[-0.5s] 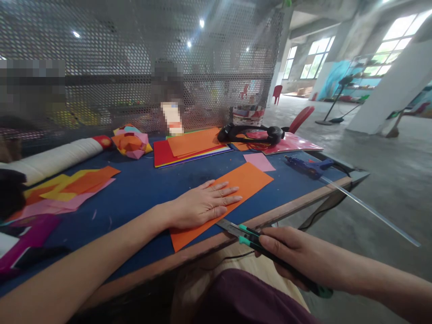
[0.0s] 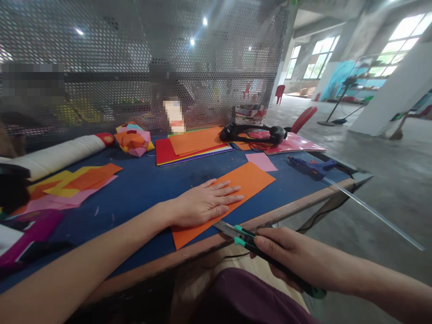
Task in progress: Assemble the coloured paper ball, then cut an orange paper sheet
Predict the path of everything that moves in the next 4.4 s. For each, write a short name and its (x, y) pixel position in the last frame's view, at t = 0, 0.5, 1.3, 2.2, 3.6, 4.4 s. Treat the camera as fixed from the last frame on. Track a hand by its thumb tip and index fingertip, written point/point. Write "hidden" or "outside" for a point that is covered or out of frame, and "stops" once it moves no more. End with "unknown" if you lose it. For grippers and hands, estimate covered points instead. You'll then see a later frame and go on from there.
green and black utility knife: (266, 251) (263, 252) (252, 263) (240, 267) (291, 168) (280, 160)
folded orange paper sheet: (223, 198) (223, 198) (223, 198) (223, 198) (223, 197) (230, 191)
right hand: (252, 237)/(264, 259) (249, 239)/(259, 262) (240, 249)/(238, 266) (232, 255)/(226, 268) (289, 169)/(286, 170) (277, 160)/(276, 161)

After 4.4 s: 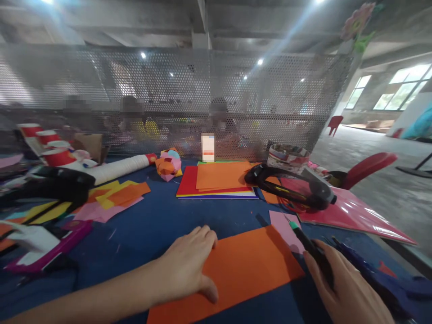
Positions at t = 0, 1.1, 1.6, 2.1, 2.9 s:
green and black utility knife: (314, 252) (299, 243) (297, 248) stops
folded orange paper sheet: (231, 273) (223, 269) (207, 266) (191, 262) (190, 256)
left hand: (218, 300)/(214, 251) (170, 289)/(182, 253) unknown
right hand: (309, 254)/(310, 244) (275, 260)/(276, 238) (248, 272)/(253, 235) (254, 248)/(256, 256) (249, 244)/(245, 243)

